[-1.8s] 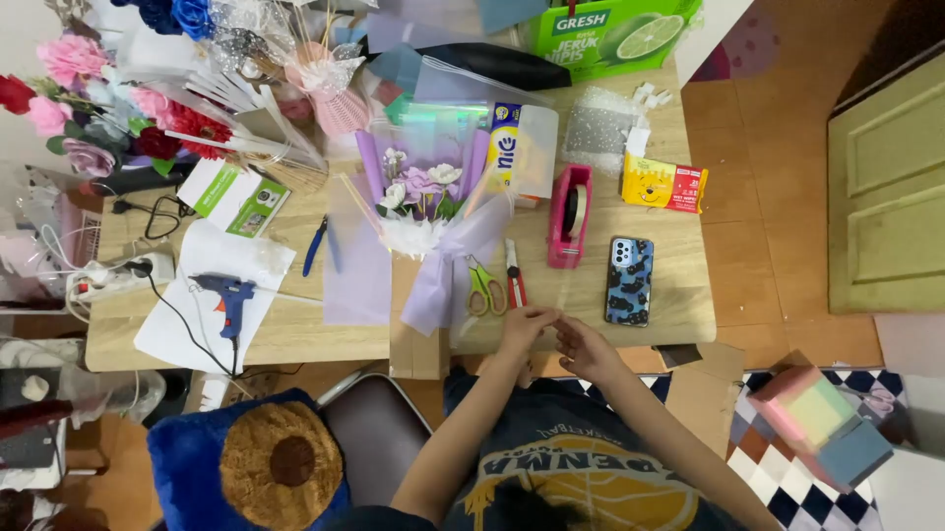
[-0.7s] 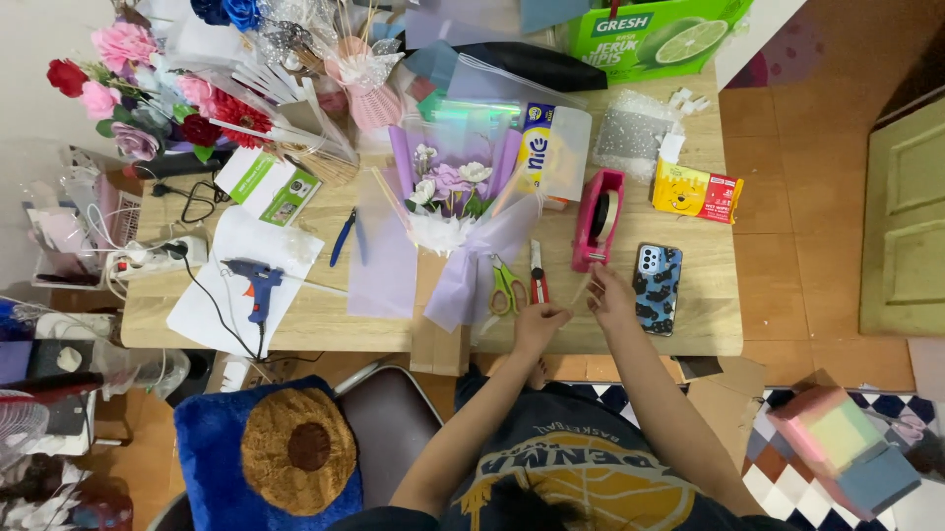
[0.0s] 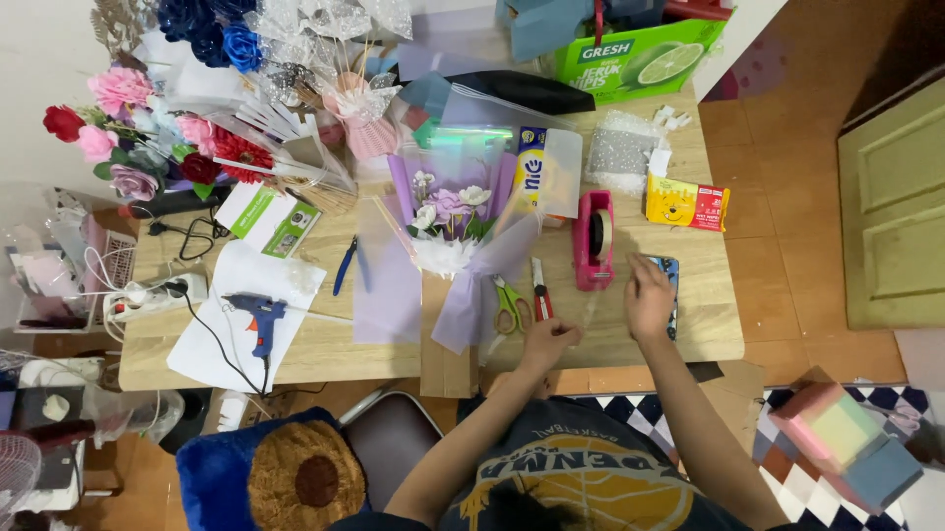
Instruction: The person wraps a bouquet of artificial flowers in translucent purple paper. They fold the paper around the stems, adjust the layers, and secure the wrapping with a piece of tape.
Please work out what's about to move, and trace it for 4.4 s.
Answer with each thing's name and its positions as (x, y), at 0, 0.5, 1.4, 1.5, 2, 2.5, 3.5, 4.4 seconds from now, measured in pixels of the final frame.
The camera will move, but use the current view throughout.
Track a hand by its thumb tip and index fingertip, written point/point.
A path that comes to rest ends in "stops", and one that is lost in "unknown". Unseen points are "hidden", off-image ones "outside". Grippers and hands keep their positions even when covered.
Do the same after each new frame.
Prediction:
piece of clear tape: (591, 310) (589, 304) (606, 304) (605, 303) (598, 299) (596, 278) (585, 297) (544, 310)
left hand: (582, 331)/(579, 329) (588, 321)/(588, 321) (605, 320)/(603, 321) (606, 318)/(603, 320) (595, 319)/(591, 315) (603, 269)/(589, 267) (593, 317)/(585, 295) (529, 314)/(525, 308)
right hand: (634, 280)/(629, 256) (621, 241)/(603, 210) (608, 279)/(609, 283) (608, 278)/(609, 284) (606, 276)/(605, 280) (603, 274)/(600, 277) (588, 292)/(590, 282) (556, 299)/(568, 291)

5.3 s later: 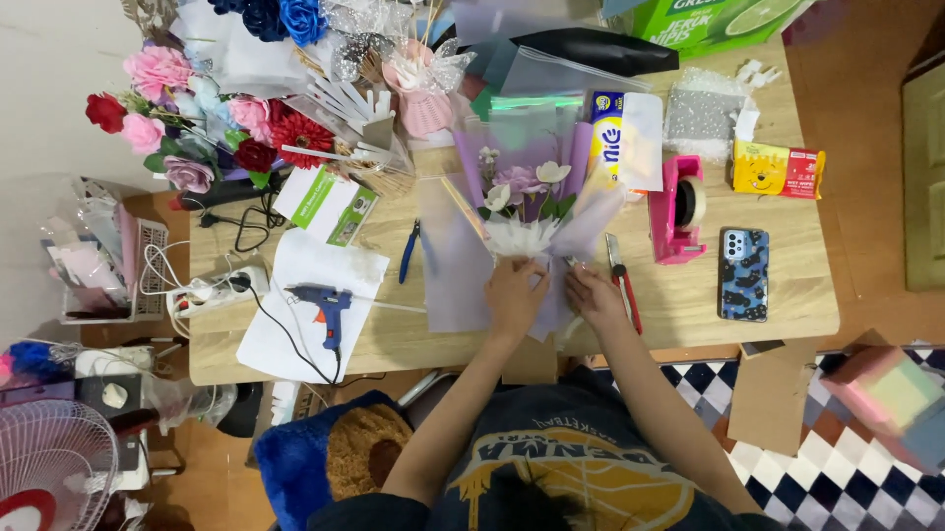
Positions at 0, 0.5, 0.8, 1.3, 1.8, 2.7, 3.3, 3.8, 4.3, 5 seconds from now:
purple-wrapped flower bouquet: (529, 217) (524, 215) (515, 217) (509, 217) (509, 217) (511, 214) (507, 214) (543, 186) (740, 223) (933, 327)
piece of clear tape: (557, 265) (548, 255) (536, 255) (530, 256) (523, 255) hidden hidden hidden hidden hidden
left hand: (544, 277)/(541, 276) (536, 257)/(529, 258) (516, 257)/(511, 258) (508, 256)/(505, 255) (502, 253)/(498, 257) (510, 244)/(495, 250) (517, 237)/(480, 244) (560, 253)/(516, 222) (713, 301)/(678, 241) (881, 398)/(839, 319)
right hand: (575, 265)/(578, 264) (566, 254)/(565, 256) (556, 245)/(561, 248) (549, 249)/(554, 253) (540, 251)/(547, 255) (548, 250)/(552, 247) (543, 248)/(550, 249) (675, 213)/(675, 206) (892, 377)/(897, 353) outside

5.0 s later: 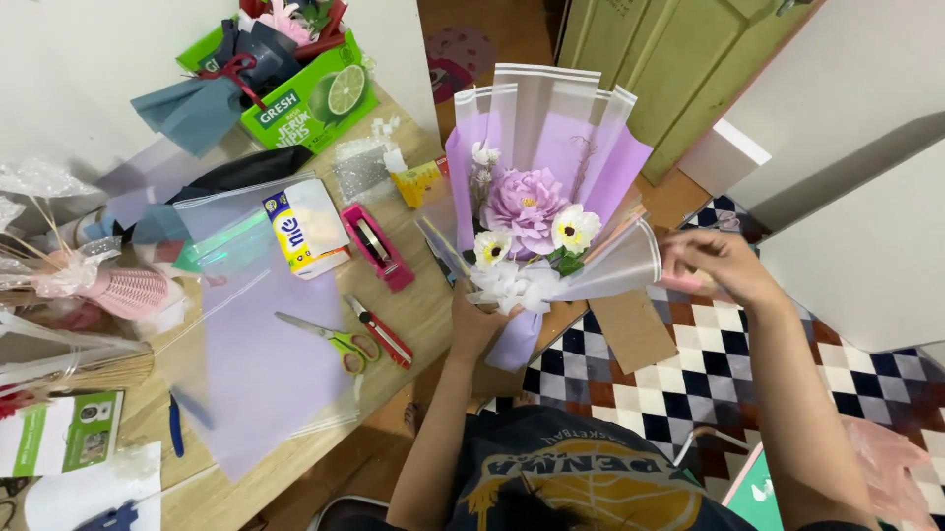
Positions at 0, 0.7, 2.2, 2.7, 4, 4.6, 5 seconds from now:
purple-wrapped flower bouquet: (532, 236) (423, 251) (175, 321) (185, 322) (306, 280) (301, 278) (299, 277)
left hand: (522, 306)/(476, 268) (438, 314)/(395, 289) (204, 390)/(187, 367) (208, 378)/(184, 356) (60, 286)/(38, 275) (87, 311)/(60, 283) (76, 292)/(29, 275)
right hand: (673, 252)/(659, 246) (569, 198)/(565, 206) (194, 213)/(222, 220) (241, 210)/(250, 198) (327, 366)/(339, 326) (319, 361)/(329, 340) (321, 360)/(331, 337)

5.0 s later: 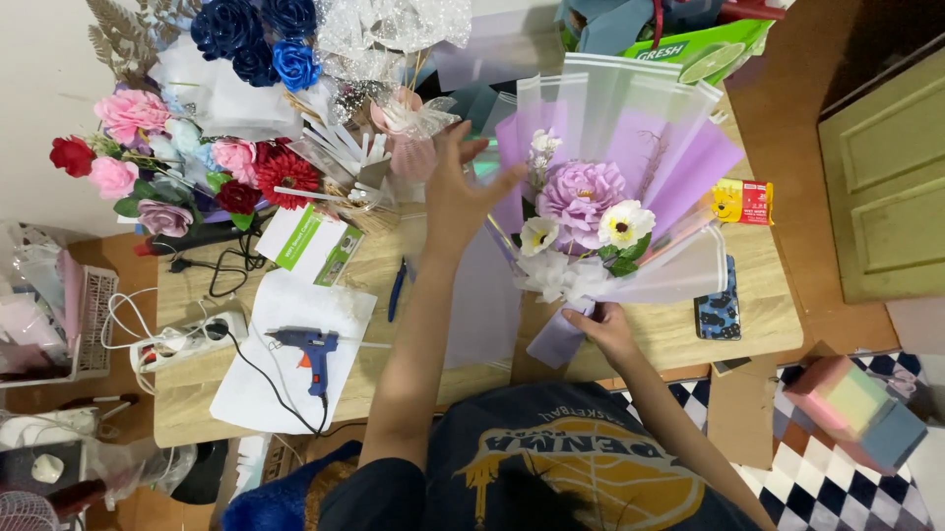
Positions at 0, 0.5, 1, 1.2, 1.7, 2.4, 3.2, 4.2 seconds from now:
purple-wrapped flower bouquet: (588, 229) (583, 231) (576, 229) (567, 229) (567, 229) (561, 226) (531, 208) (573, 222)
left hand: (527, 171)/(468, 122) (507, 178)/(473, 137) (486, 278)/(449, 243) (545, 315)/(511, 263) (542, 298)/(524, 268) (540, 296)/(517, 267) (505, 265)/(480, 247) (481, 309)/(424, 292)
right hand: (568, 318)/(577, 298) (567, 321)/(576, 294) (570, 322)/(582, 289) (569, 317)/(579, 286) (588, 317)/(584, 316) (689, 238)/(690, 246) (550, 310)/(550, 297) (577, 328)/(597, 302)

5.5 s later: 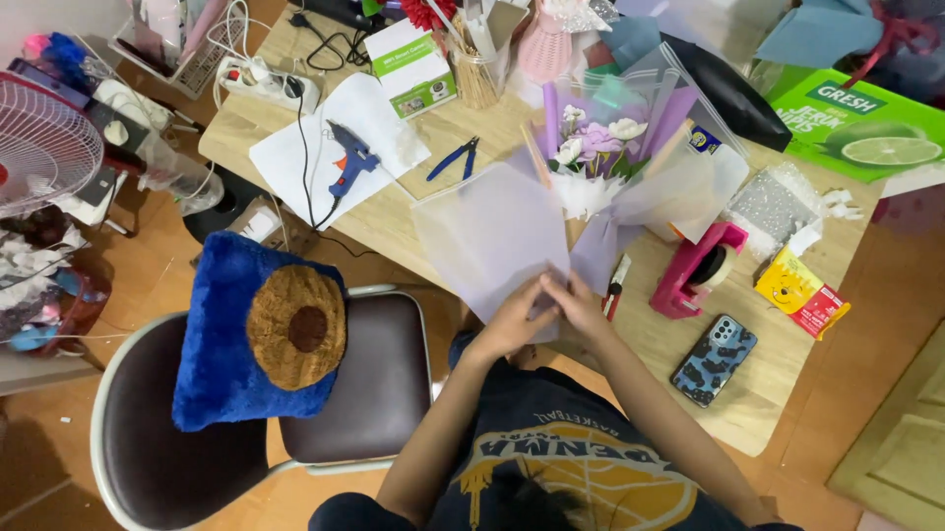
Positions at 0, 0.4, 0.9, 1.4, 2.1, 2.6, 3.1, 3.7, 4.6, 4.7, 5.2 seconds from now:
translucent purple paper sheet: (495, 243) (504, 255) (461, 242) (439, 186) (472, 202) (481, 180) (477, 196) (465, 172) (442, 191) (435, 189) (454, 214)
left hand: (561, 309)/(560, 269) (480, 285)/(460, 293) (428, 257)/(423, 254) (455, 220)/(463, 186) (486, 224)/(473, 221) (472, 197)/(462, 182) (445, 178)/(476, 222) (422, 181)/(413, 157) (436, 186)/(426, 180) (407, 176)/(416, 189) (452, 216)/(443, 207)
right hand: (542, 275)/(549, 267) (559, 280)/(569, 254) (515, 267)/(530, 240) (487, 241)/(504, 225) (517, 254)/(531, 238) (516, 294)/(549, 252) (534, 238)/(531, 241) (530, 235)/(543, 232) (453, 251)/(455, 226) (453, 246)/(456, 224) (497, 253)/(506, 236)

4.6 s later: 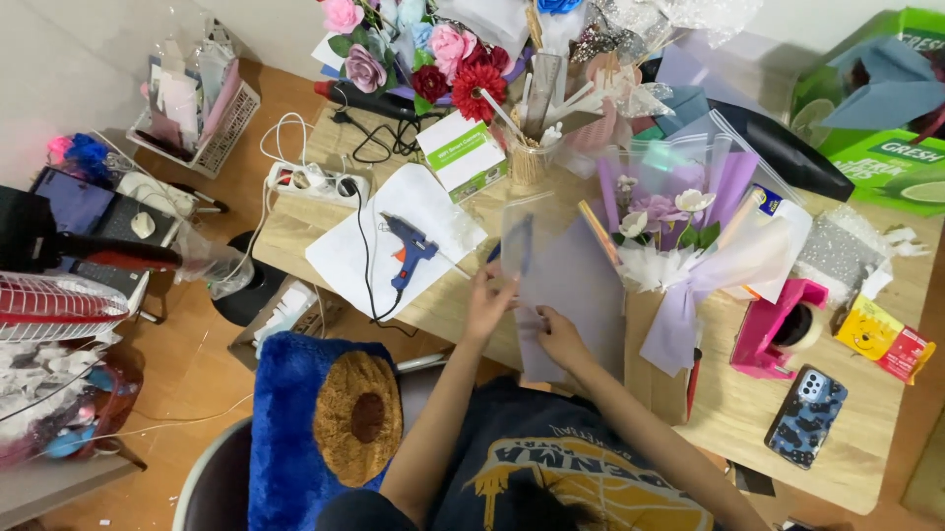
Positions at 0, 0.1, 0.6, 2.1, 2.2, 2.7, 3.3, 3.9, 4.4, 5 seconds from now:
translucent purple paper sheet: (532, 288) (527, 289) (542, 307) (669, 303) (682, 332) (685, 314) (679, 273) (652, 265) (693, 295) (686, 314)
left hand: (513, 275)/(495, 265) (485, 269)/(485, 274) (527, 299)/(509, 286) (677, 332)/(667, 288) (686, 348)/(672, 290) (675, 307)/(664, 282) (647, 284)/(628, 243) (627, 268)/(601, 239) (651, 287)/(637, 261) (648, 290)/(637, 267)
right hand: (531, 333)/(527, 306) (535, 332)/(530, 305) (576, 331)/(579, 309) (647, 347)/(698, 304) (668, 346)/(723, 308) (712, 327)/(734, 304) (686, 307)/(696, 298) (662, 327)/(680, 304) (688, 374)/(699, 349) (694, 379)/(695, 370)

